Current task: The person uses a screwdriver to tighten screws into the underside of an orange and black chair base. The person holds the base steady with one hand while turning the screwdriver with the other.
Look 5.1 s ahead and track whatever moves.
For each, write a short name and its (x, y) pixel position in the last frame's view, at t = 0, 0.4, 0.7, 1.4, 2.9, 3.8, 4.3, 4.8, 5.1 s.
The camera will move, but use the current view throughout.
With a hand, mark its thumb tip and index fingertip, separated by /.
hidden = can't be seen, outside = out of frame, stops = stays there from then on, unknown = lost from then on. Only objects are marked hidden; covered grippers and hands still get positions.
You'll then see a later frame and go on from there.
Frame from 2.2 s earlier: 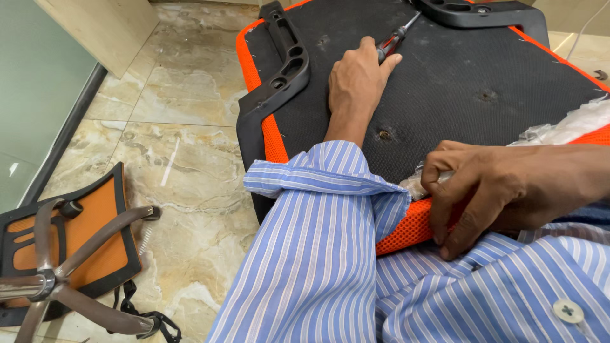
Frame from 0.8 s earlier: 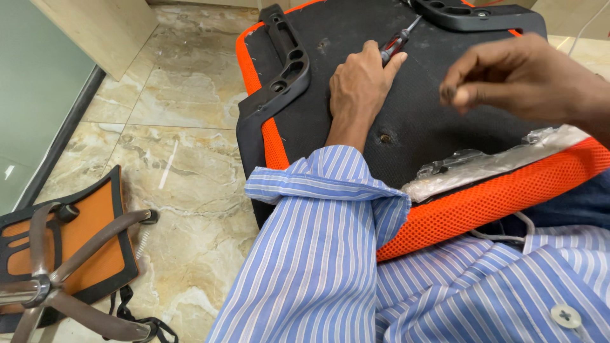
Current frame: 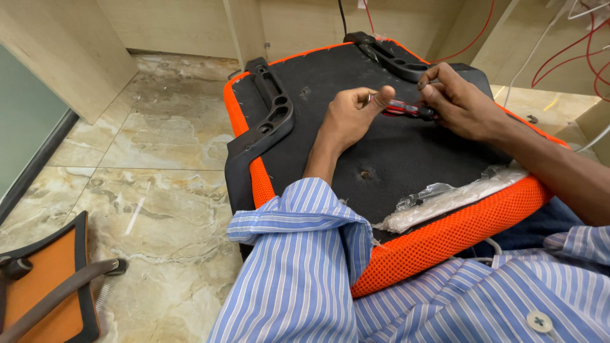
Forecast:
red and black screwdriver: (405, 110) (408, 127) (414, 131) (414, 150) (525, 52) (476, 88) (473, 91) (465, 101) (473, 94)
orange and black chair seat with armrests: (381, 148) (388, 142) (391, 145) (389, 146) (381, 130) (382, 137) stops
handful of black screws: hidden (360, 95) (372, 114) (397, 123) hidden hidden (363, 97) (356, 101) hidden
black screw: (425, 83) (419, 107) (421, 104) hidden hidden hidden hidden hidden hidden
left hand: (393, 89)/(382, 104) (350, 71)/(367, 80) (375, 80)/(397, 100) (396, 91)/(411, 109) (461, 132)/(453, 127) (428, 84)/(419, 98) (329, 71)/(367, 61) (313, 67)/(355, 65) (346, 58)/(363, 72)
right hand: (425, 93)/(423, 90) (426, 111)/(425, 110) (431, 106)/(422, 104) (429, 145)/(413, 103) (503, 50)/(523, 39) (448, 86)/(452, 85) (442, 92)/(449, 89) (434, 109)/(446, 97) (438, 93)/(459, 82)

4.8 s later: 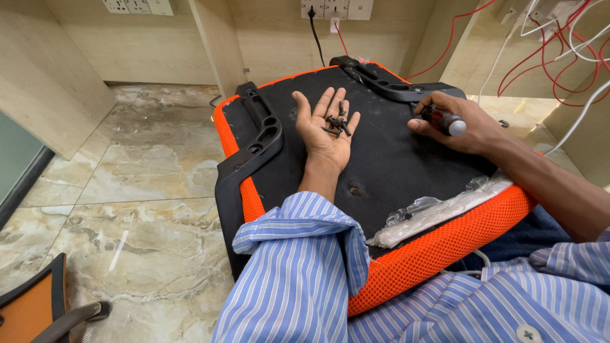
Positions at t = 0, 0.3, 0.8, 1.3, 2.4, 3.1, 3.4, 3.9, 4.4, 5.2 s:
red and black screwdriver: (438, 118) (445, 112) (418, 89) (410, 100) (395, 107) (411, 99) (452, 87) (487, 79) (487, 74) (437, 37)
orange and black chair seat with armrests: (368, 160) (367, 159) (361, 153) (354, 142) (352, 150) (356, 153) (353, 154) (353, 162) stops
left hand: (292, 95)/(333, 90) (323, 84)/(341, 96) (296, 106)/(261, 93) (292, 108)/(254, 104) (294, 118)/(254, 118) (341, 102)/(337, 107) (401, 86)/(394, 88) (414, 106)/(402, 98) (412, 106)/(401, 97) (422, 85)/(416, 95)
right hand: (411, 128)/(421, 115) (413, 112)/(431, 101) (396, 92)/(414, 84) (393, 99)/(407, 91) (377, 109)/(391, 101) (389, 95)/(402, 85) (433, 72)/(439, 81) (470, 56)/(457, 87) (469, 54)/(459, 85) (410, 46)/(433, 69)

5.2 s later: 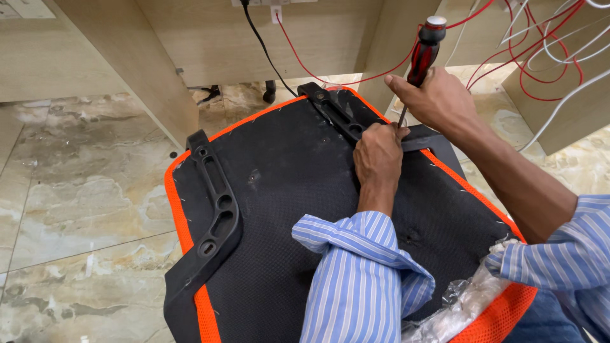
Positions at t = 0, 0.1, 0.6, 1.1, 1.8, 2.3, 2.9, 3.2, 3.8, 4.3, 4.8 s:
red and black screwdriver: (419, 67) (409, 67) (409, 64) (419, 70) (411, 70) (407, 80) (424, 74) (407, 95) (382, 121) (366, 136) (379, 126)
handful of black screws: hidden hidden hidden hidden hidden hidden (364, 147) (338, 161) (324, 164) (324, 165) (333, 154)
black screw: hidden hidden hidden hidden hidden hidden hidden hidden (344, 154) (340, 153) (348, 130)
left hand: (405, 126)/(398, 133) (405, 126)/(396, 133) (403, 128)/(395, 128) (394, 129)/(400, 129) (406, 129)/(394, 135) (392, 137)/(393, 137) (392, 134)/(387, 121) (322, 134)/(330, 118) (301, 152)/(308, 126) (304, 151)/(311, 127) (346, 134)/(342, 127)
right hand: (388, 80)/(415, 103) (381, 81)/(410, 99) (383, 79)/(403, 102) (420, 26)/(423, 38) (398, 18)/(413, 49) (377, 93)/(390, 103) (410, 77)/(401, 78) (408, 91)/(389, 108) (353, 133)/(351, 124) (340, 162)/(342, 150) (356, 130)/(357, 131)

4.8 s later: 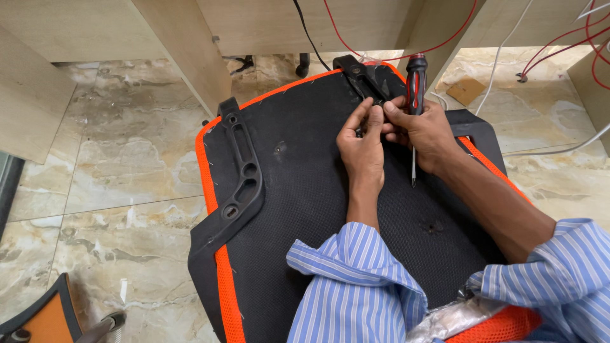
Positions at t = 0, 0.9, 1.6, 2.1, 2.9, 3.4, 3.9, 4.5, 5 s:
red and black screwdriver: (415, 103) (399, 105) (389, 110) (384, 115) (402, 151) (422, 122) (435, 131) (477, 115) (504, 116)
black screw: (379, 105) (375, 123) hidden hidden hidden hidden (411, 192) (417, 195) (414, 187)
left hand: (377, 109)/(373, 101) (361, 110)/(374, 113) (381, 129)/(387, 135) (388, 135)/(385, 140) (388, 130)/(386, 133) (418, 175)/(414, 171) (418, 204)/(415, 188) (417, 203)/(419, 187) (419, 201)/(416, 179)
right hand: (389, 106)/(390, 107) (382, 105)/(380, 117) (370, 118)/(378, 128) (365, 120)/(373, 130) (373, 110)/(380, 115) (415, 91)/(417, 105) (446, 103)/(425, 117) (483, 117)/(461, 100) (551, 111)/(499, 93)

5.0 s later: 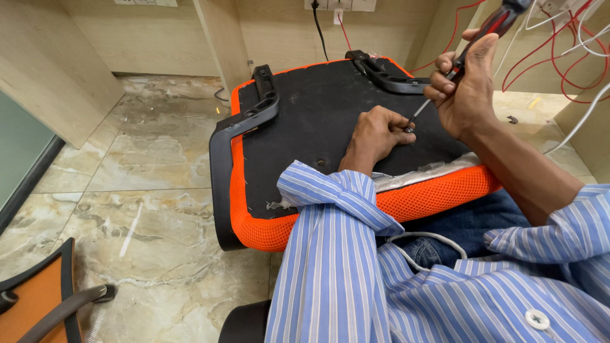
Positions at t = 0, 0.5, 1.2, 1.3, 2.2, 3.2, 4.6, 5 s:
red and black screwdriver: (469, 55) (466, 52) (431, 39) (430, 39) (429, 46) (424, 48) (437, 49) (420, 50)
left hand: (412, 140)/(410, 125) (415, 138)/(412, 123) (419, 124)/(412, 117) (418, 125)/(412, 117) stops
right hand: (497, 40)/(465, 42) (485, 37)/(458, 39) (439, 38)/(420, 35) (435, 45)/(420, 34) (426, 61)/(422, 49) (428, 62)/(419, 45) (437, 59)/(415, 53) (412, 72)/(414, 66)

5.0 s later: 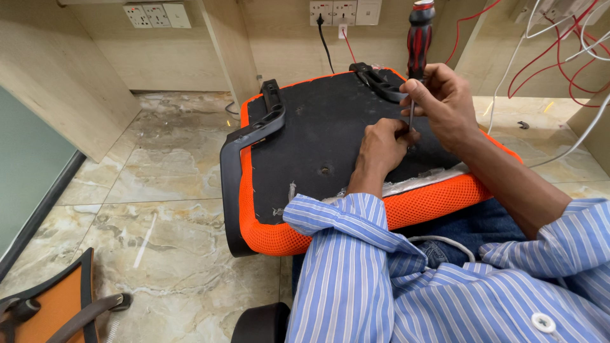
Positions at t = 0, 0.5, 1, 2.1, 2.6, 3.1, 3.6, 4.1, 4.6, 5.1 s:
red and black screwdriver: (417, 62) (422, 61) (426, 63) (439, 63) (430, 65) (437, 63) (432, 62) (440, 63) (434, 63) (447, 64)
right hand: (410, 83)/(412, 77) (422, 74)/(410, 69) (410, 85)/(432, 75) (427, 75)/(421, 62) (406, 91)/(428, 81) (439, 71)/(420, 56) (420, 80)/(423, 63) (435, 73)/(420, 59) (416, 86)/(429, 72) (440, 77)/(424, 55)

